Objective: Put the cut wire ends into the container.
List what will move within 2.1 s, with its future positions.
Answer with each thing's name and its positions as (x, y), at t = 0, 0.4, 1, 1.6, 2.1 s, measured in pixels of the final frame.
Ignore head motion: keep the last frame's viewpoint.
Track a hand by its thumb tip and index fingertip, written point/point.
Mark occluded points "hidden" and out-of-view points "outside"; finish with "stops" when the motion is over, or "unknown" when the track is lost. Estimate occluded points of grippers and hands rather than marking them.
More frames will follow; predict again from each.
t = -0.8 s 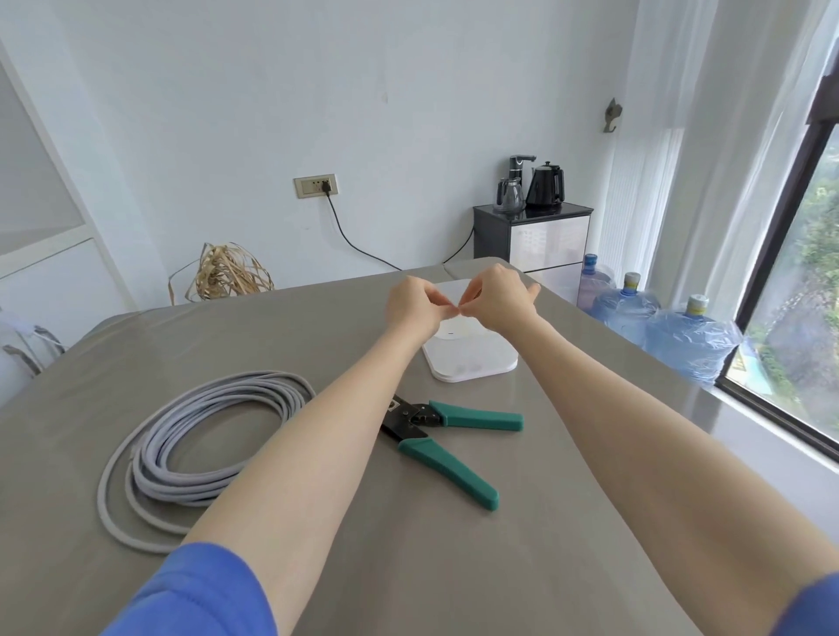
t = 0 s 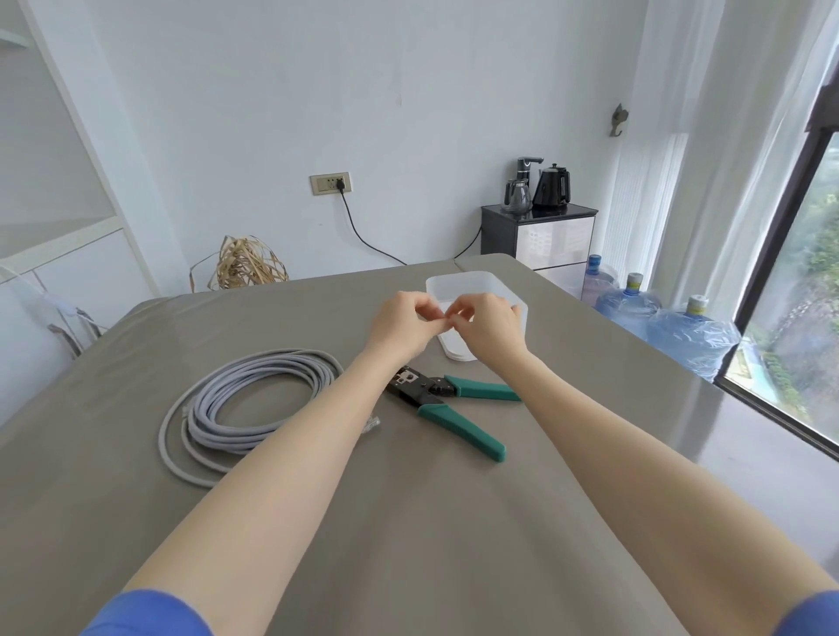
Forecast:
tiny cut wire ends: hidden hidden (443, 495) (439, 408) (468, 286)
left hand: (454, 319)/(443, 322) (443, 426)/(435, 426) (448, 494)/(437, 483) (433, 409)/(431, 416) (460, 282)/(454, 290)
right hand: (460, 310)/(447, 315) (432, 417)/(436, 421) (447, 437)/(444, 448) (450, 398)/(446, 408) (486, 281)/(475, 296)

